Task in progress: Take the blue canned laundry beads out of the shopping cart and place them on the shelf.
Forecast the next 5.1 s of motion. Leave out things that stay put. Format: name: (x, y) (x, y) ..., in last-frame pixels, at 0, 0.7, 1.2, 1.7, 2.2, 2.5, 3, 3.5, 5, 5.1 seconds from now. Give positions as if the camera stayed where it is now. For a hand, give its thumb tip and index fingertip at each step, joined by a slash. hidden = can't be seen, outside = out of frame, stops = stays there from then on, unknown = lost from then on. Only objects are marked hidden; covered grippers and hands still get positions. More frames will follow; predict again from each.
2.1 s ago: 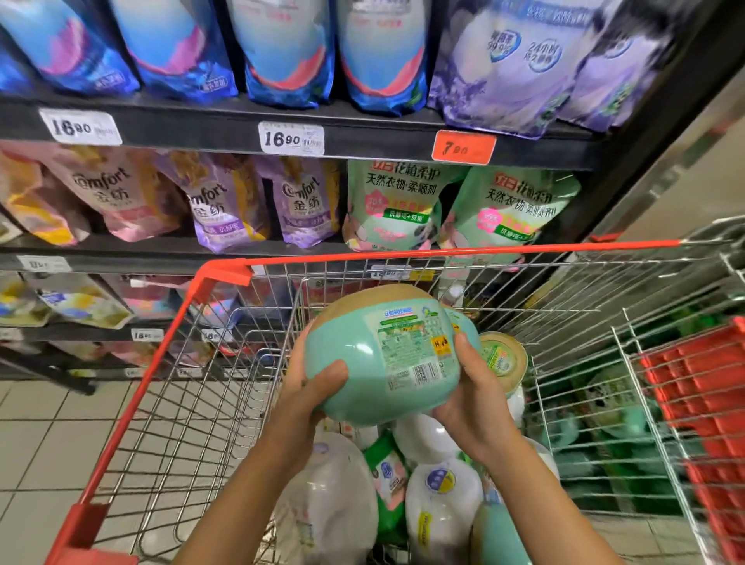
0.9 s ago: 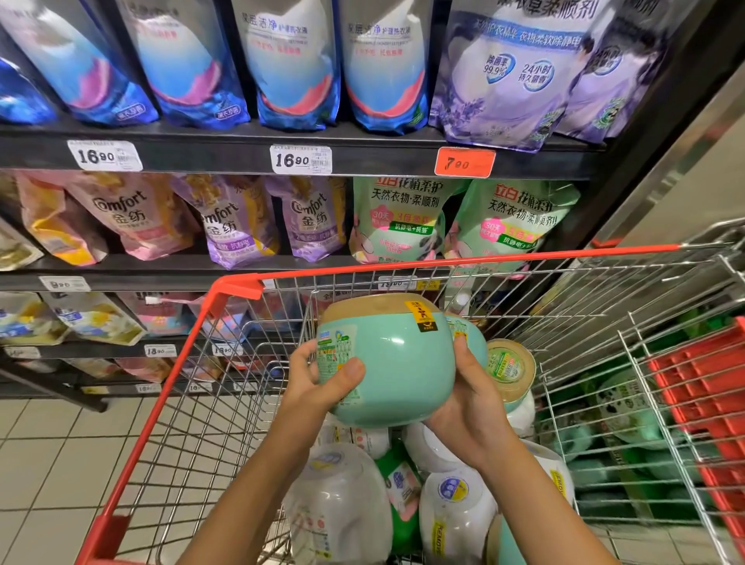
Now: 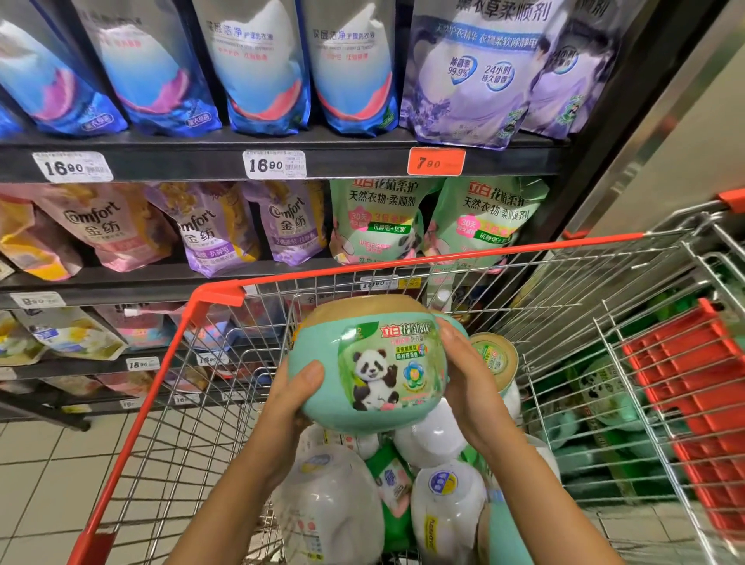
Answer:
teal laundry bead tub with gold lid: (367, 363) outside hidden hidden hidden outside outside outside outside outside
left hand: (332, 383)/(336, 346) outside/(672, 479) unknown
right hand: (439, 334)/(420, 320) outside unknown

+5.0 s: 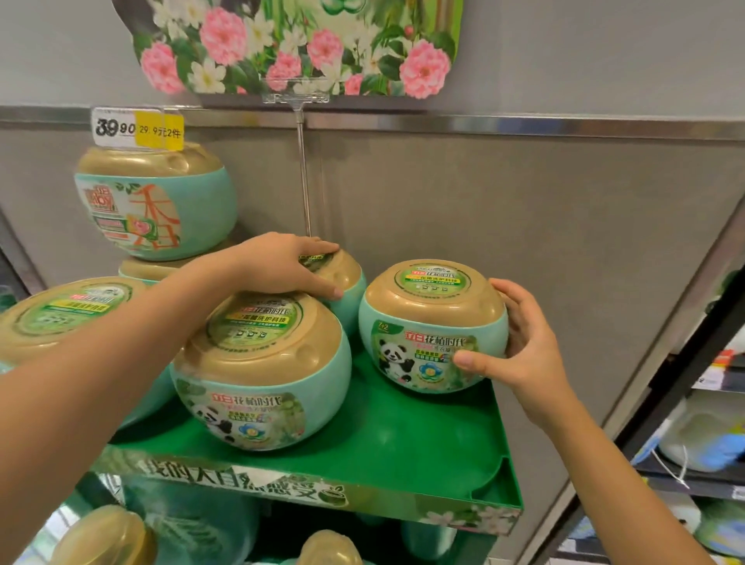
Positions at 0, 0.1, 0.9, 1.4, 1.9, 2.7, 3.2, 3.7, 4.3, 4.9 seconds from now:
teal laundry bead tub with gold lid: (433, 326) (434, 317) (428, 304) (428, 306) (423, 327) hidden hidden hidden hidden hidden
left hand: (344, 292)/(341, 241) (344, 291)/(341, 240) (345, 289)/(338, 242) (328, 255)/(329, 238) (252, 338)/(267, 315) unknown
right hand: (456, 363)/(483, 284) (445, 361)/(482, 282) (434, 347)/(482, 273) (436, 340)/(481, 269) (475, 369)/(464, 367) outside unknown

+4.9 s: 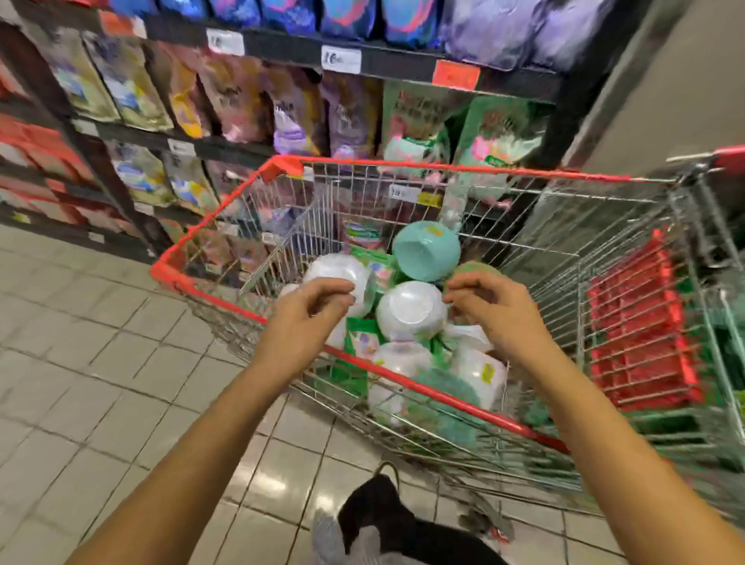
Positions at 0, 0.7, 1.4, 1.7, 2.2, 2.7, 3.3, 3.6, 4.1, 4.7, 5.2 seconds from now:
teal laundry bead tub with gold lid: (426, 250) (426, 250) (433, 224) (447, 183) (437, 206) (449, 193) (447, 201) (480, 232) outside hidden hidden
left hand: (348, 300)/(356, 291) (402, 220)/(401, 228) (415, 206)/(409, 211) (416, 182)/(414, 168) (384, 177)/(415, 197) (429, 194)/(427, 150) (420, 190)/(424, 183) (461, 222)/(462, 184) outside unknown
right hand: (453, 299)/(447, 289) (456, 244)/(458, 250) (459, 218)/(466, 220) (481, 184)/(500, 177) (489, 218)/(496, 204) (457, 197)/(481, 189) (503, 201)/(498, 204) (509, 244)/(533, 235) outside unknown

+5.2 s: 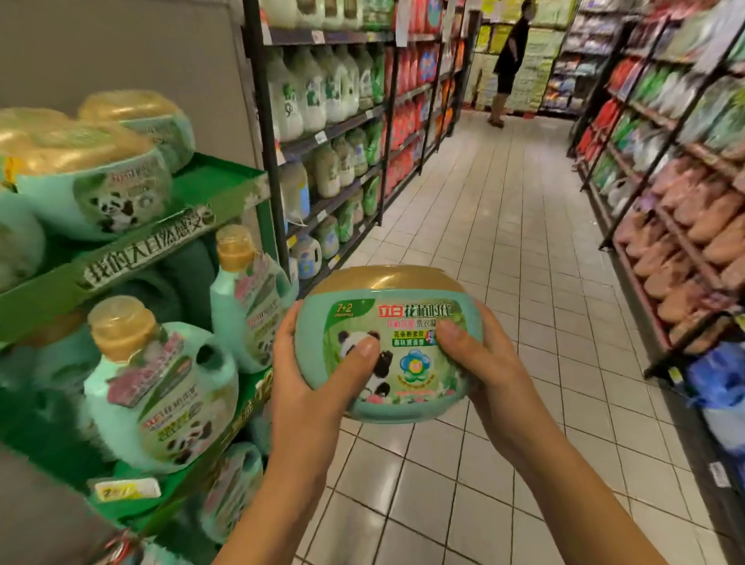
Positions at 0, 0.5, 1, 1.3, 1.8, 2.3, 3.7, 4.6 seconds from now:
teal laundry bead tub with gold lid: (389, 344) (335, 232) (282, 152) (249, 136) (220, 138) (207, 143) (227, 133) hidden
left hand: (373, 358)/(322, 296) (331, 230)/(283, 210) (287, 154)/(230, 136) (240, 146)/(187, 116) (161, 161)/(93, 132) (156, 157)/(89, 128) (209, 322)/(205, 305) outside
right hand: (434, 333)/(432, 299) (356, 217)/(351, 193) (305, 145)/(289, 117) (275, 136)/(266, 96) (238, 138)/(241, 105) (232, 153)/(218, 108) (262, 257)/(261, 257) outside

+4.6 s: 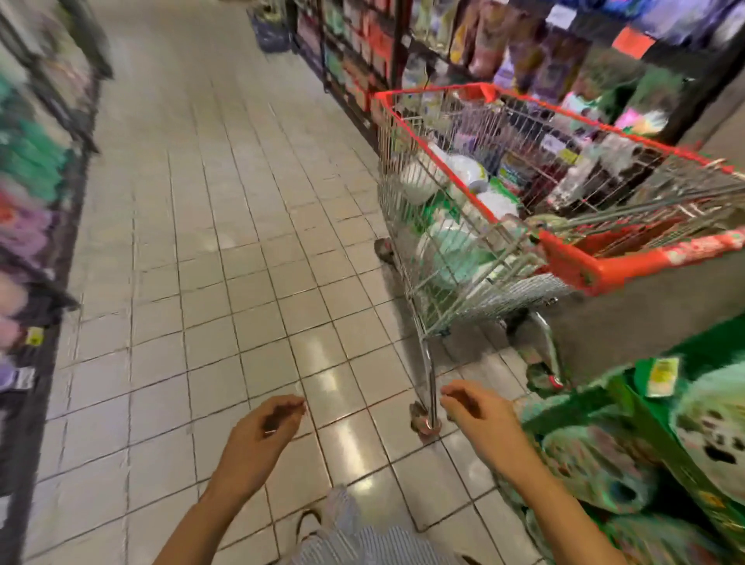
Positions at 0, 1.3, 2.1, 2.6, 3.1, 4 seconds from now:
teal laundry bead tub with gold lid: hidden (542, 238) (542, 238) (544, 236) (560, 190) (529, 107)
left hand: (302, 414)/(310, 403) (366, 123)/(372, 117) (528, 181)/(530, 182) (537, 219)/(551, 223) (567, 155)/(569, 170) (524, 75)/(553, 79)
right hand: (447, 404)/(440, 402) (428, 118)/(425, 109) (574, 210)/(576, 209) (563, 238)/(565, 238) (591, 194)/(578, 196) (548, 88)/(569, 106)

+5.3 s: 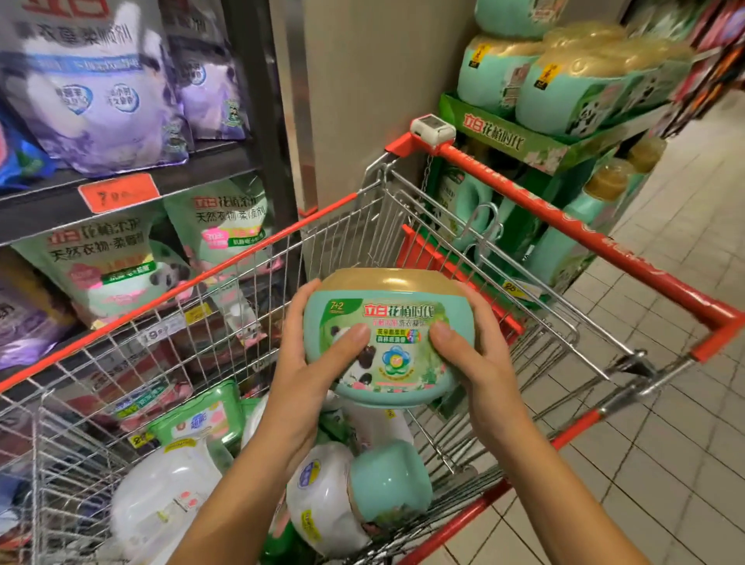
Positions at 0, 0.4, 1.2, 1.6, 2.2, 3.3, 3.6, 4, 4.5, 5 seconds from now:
teal laundry bead tub with gold lid: (389, 337) (568, 345) outside outside outside (665, 2) (667, 2) stops
left hand: (374, 337)/(338, 285) (580, 344)/(517, 266) outside outside outside (679, 9)/outside (686, 13)/outside (687, 13)/outside (665, 10)/outside (658, 196)/(660, 186)
right hand: (433, 333)/(440, 287) (667, 360)/(653, 306) outside outside outside (695, 9)/outside (689, 14)/outside (699, 14)/outside (686, 17)/outside (683, 163)/(680, 164)

